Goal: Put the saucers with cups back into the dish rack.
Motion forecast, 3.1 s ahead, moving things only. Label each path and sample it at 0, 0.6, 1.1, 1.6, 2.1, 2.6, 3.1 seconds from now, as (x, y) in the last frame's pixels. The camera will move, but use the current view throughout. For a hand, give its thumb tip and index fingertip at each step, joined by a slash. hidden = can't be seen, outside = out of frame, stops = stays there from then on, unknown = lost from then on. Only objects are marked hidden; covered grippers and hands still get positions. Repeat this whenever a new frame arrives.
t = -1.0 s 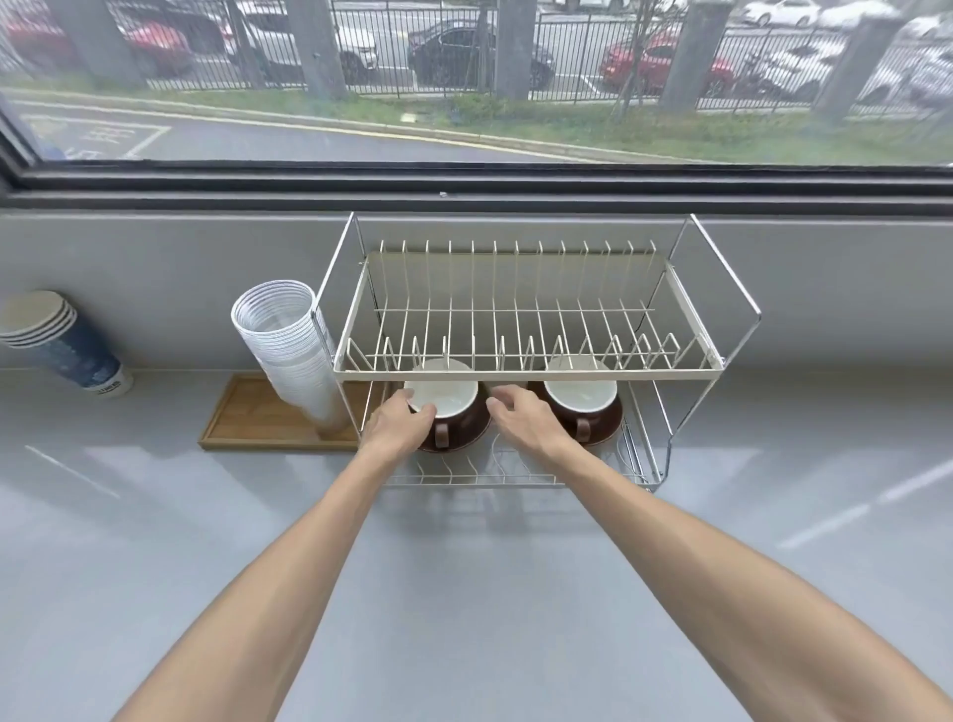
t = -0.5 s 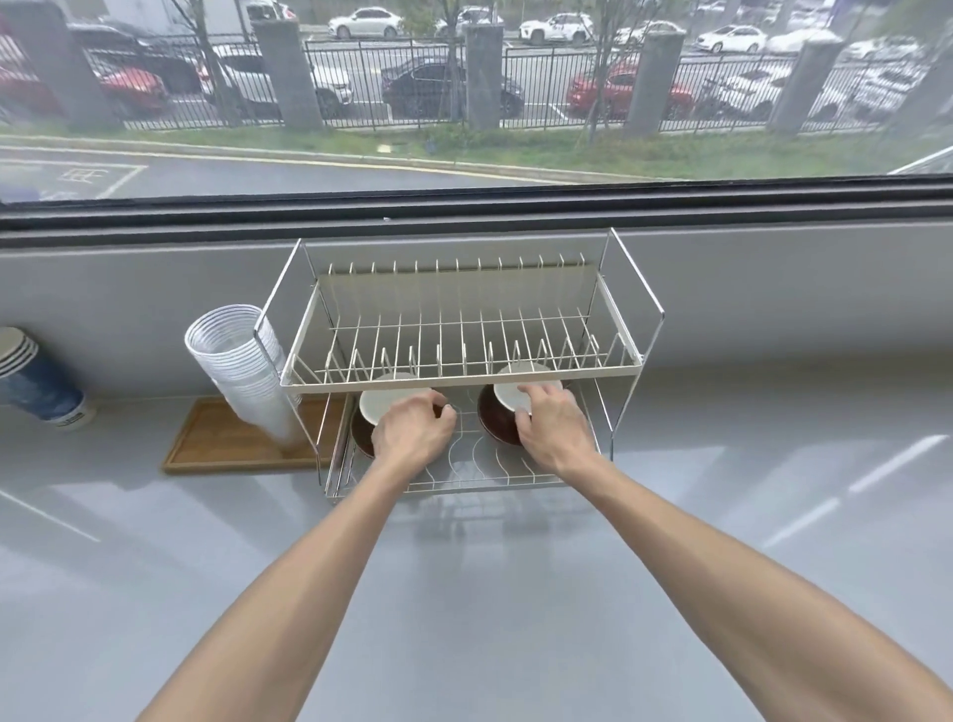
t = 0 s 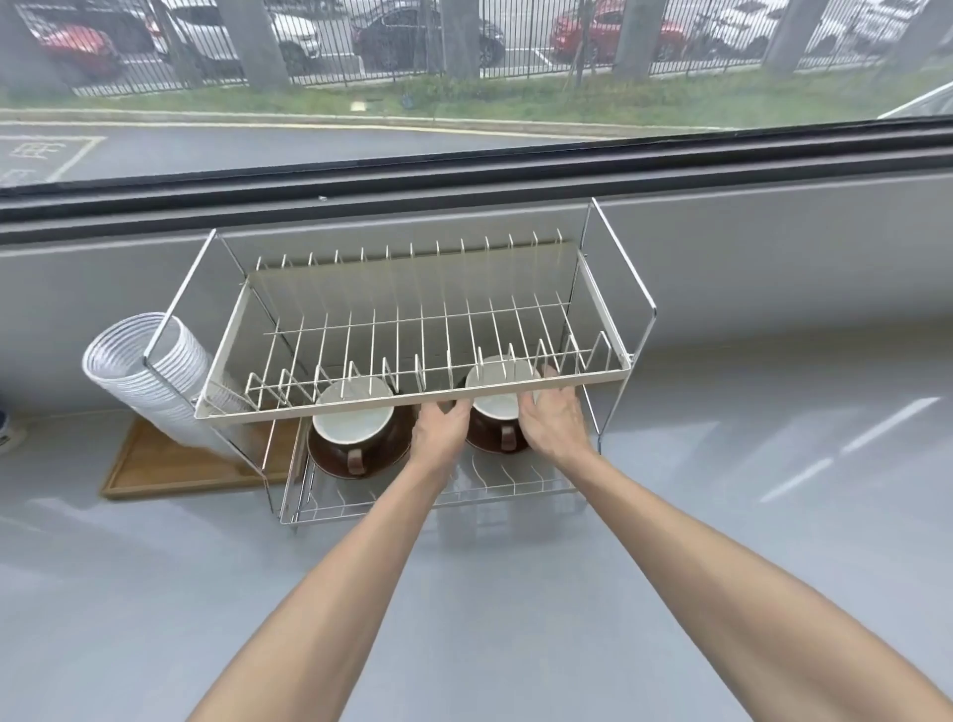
left hand: (478, 380)/(448, 387) (474, 404)/(461, 401) (459, 419)/(452, 416) (338, 410)/(339, 440) (317, 424)/(321, 417) (321, 426)/(320, 419) (331, 436)/(324, 435)
right hand: (526, 385)/(539, 376) (544, 395)/(542, 404) (526, 402)/(539, 402) (425, 405)/(438, 413) (386, 410)/(408, 406) (385, 412)/(395, 409) (386, 423)/(402, 421)

